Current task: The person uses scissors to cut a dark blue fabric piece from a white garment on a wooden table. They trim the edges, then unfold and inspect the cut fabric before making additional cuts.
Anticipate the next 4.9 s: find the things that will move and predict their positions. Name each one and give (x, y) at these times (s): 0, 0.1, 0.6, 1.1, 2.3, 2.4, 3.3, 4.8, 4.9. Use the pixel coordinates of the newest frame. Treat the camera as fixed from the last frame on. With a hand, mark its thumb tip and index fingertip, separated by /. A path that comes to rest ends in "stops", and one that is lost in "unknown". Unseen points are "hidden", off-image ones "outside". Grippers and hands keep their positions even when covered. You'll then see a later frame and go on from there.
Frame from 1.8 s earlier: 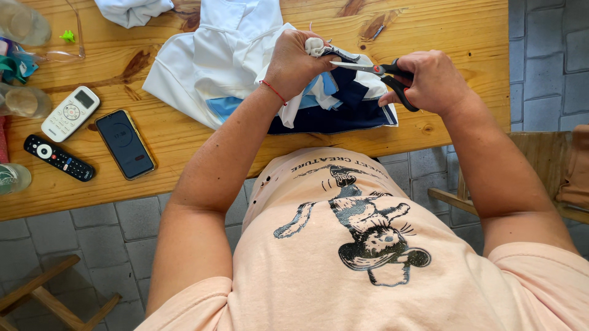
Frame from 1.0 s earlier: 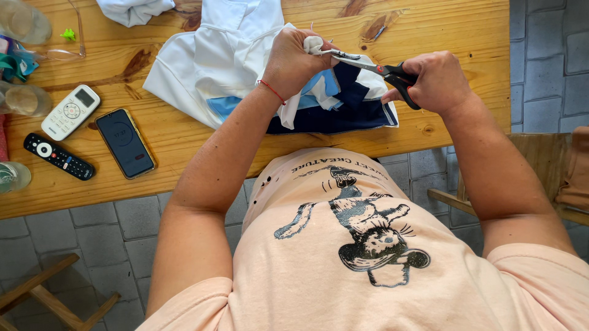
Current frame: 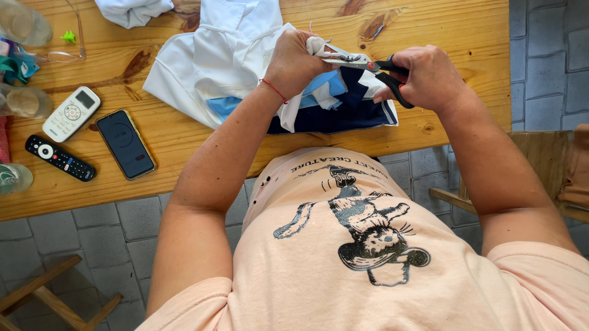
left hand: (343, 64)/(340, 59) (343, 65)/(338, 61) (340, 63)/(326, 66) (347, 67)/(335, 65) (331, 61)/(327, 56) (333, 61)/(327, 60) (340, 66)/(335, 62) stops

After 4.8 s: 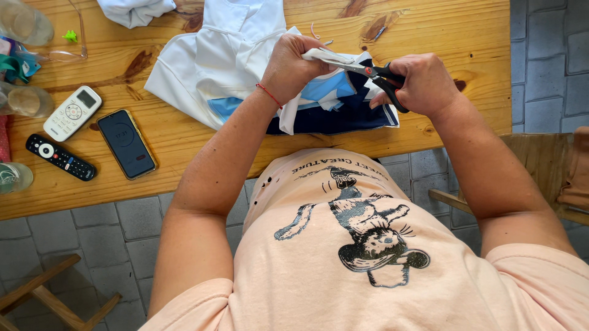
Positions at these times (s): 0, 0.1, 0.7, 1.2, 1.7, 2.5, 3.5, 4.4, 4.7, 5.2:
white garment with navy and light blue panels: (253, 70) (253, 70) (256, 70) (238, 66) (239, 75) (233, 73) (235, 71) (244, 70) stops
left hand: (341, 67)/(338, 62) (341, 67)/(340, 62) (341, 68)/(338, 74) (321, 63)/(320, 59) (313, 72)/(299, 73) (297, 74)/(294, 67) (320, 66)/(323, 57) (332, 61)/(308, 61) (329, 59)/(308, 65) (329, 63)/(307, 58)

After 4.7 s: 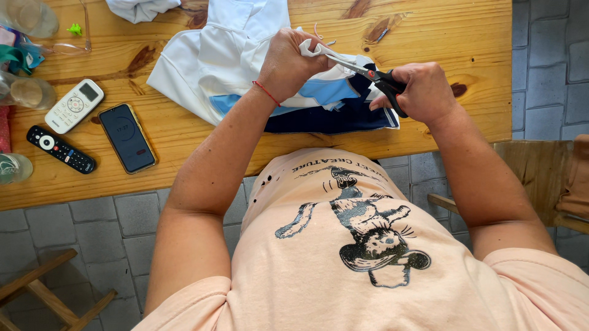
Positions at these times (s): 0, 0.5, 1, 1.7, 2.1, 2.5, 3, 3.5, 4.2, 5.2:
scissors with black and red handles: (371, 74) (373, 75) (364, 70) (360, 70) (361, 72) (359, 76) (359, 77) (359, 79) (357, 75) (362, 78)
left hand: (334, 59)/(313, 64) (334, 63)/(312, 57) (339, 63)/(310, 62) (336, 60)/(332, 56) (338, 61)/(331, 58) (327, 65)/(322, 58) (328, 65)/(331, 63) (338, 73)/(338, 65) (341, 74)/(338, 67) (331, 69)/(325, 60)
right hand: (368, 107)/(402, 93) (369, 109)/(406, 92) (358, 108)/(391, 86) (352, 105)/(389, 90) (355, 109)/(388, 98) (355, 112)/(385, 99) (357, 114)/(390, 99) (356, 116)/(392, 98) (353, 112)/(387, 91) (360, 113)/(394, 97)

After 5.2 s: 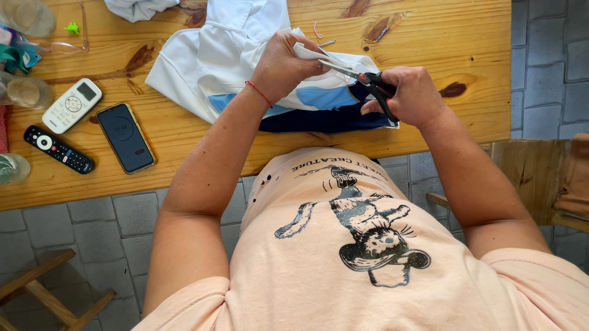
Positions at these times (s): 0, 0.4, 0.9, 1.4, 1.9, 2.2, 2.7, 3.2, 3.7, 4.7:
left hand: (331, 68)/(324, 59) (329, 71)/(320, 60) (328, 70)/(329, 64) (334, 68)/(325, 65) (336, 68)/(324, 69) (331, 67)/(325, 69) (330, 64)/(309, 71) (335, 69)/(305, 71) (328, 64)/(316, 72) (333, 67)/(332, 73)
right hand: (359, 113)/(394, 96) (360, 114)/(393, 99) (365, 111)/(401, 98) (361, 113)/(397, 96) (359, 110)/(397, 94) (361, 110)/(397, 98) (361, 109)/(399, 99) (352, 110)/(392, 92) (355, 109)/(393, 95) (343, 109)/(381, 95)

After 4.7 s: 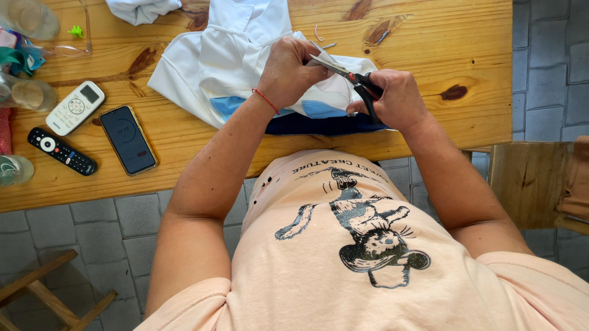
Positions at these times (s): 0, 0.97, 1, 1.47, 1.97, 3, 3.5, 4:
scissors with black and red handles: (351, 76) (346, 78) (346, 78) (345, 80) (378, 61) (399, 66) (395, 72) (395, 72)
white garment with navy and light blue panels: (254, 70) (250, 71) (251, 71) (248, 73) (241, 77) (284, 71) (299, 69) (266, 69)
left hand: (333, 69)/(332, 75) (330, 70)/(331, 70) (329, 71)/(330, 71) (329, 73)/(324, 78) (312, 53)/(314, 56) unknown
right hand: (343, 111)/(381, 97) (341, 112)/(378, 97) (341, 112)/(378, 97) (341, 111)/(378, 101) (358, 89)/(374, 84) (401, 88)/(414, 81) (357, 149)/(355, 125) (346, 84)/(355, 90)

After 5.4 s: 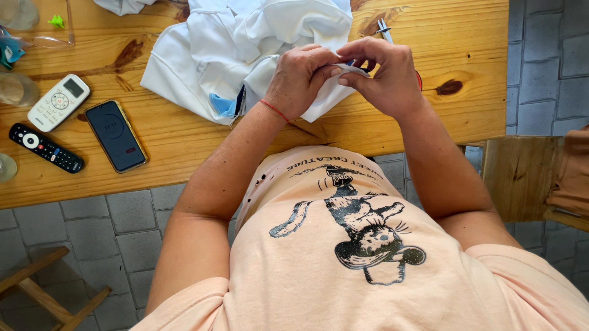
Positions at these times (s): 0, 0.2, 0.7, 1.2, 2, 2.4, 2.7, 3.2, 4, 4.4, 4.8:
white garment with navy and light blue panels: (253, 57) (252, 57) (270, 58) (272, 54) (282, 52) (294, 50) (275, 46) (297, 47) (294, 44) (294, 48) (298, 43)
left hand: (341, 65)/(338, 70) (322, 68)/(325, 61) (246, 70)/(256, 59) (301, 81)/(300, 79) (260, 69)/(262, 63) (280, 40)/(267, 39) (322, 67)/(312, 60) (284, 35)/(292, 38) (230, 41)/(241, 23) (286, 36)/(263, 38) (284, 56)/(285, 48)
right hand: (336, 78)/(341, 55) (341, 67)/(344, 61) (399, 28)/(404, 24) (397, 5)/(396, 1) outside outside outside (412, 6)/outside (365, 9)/(369, 13) (367, 0)/(368, 3) outside

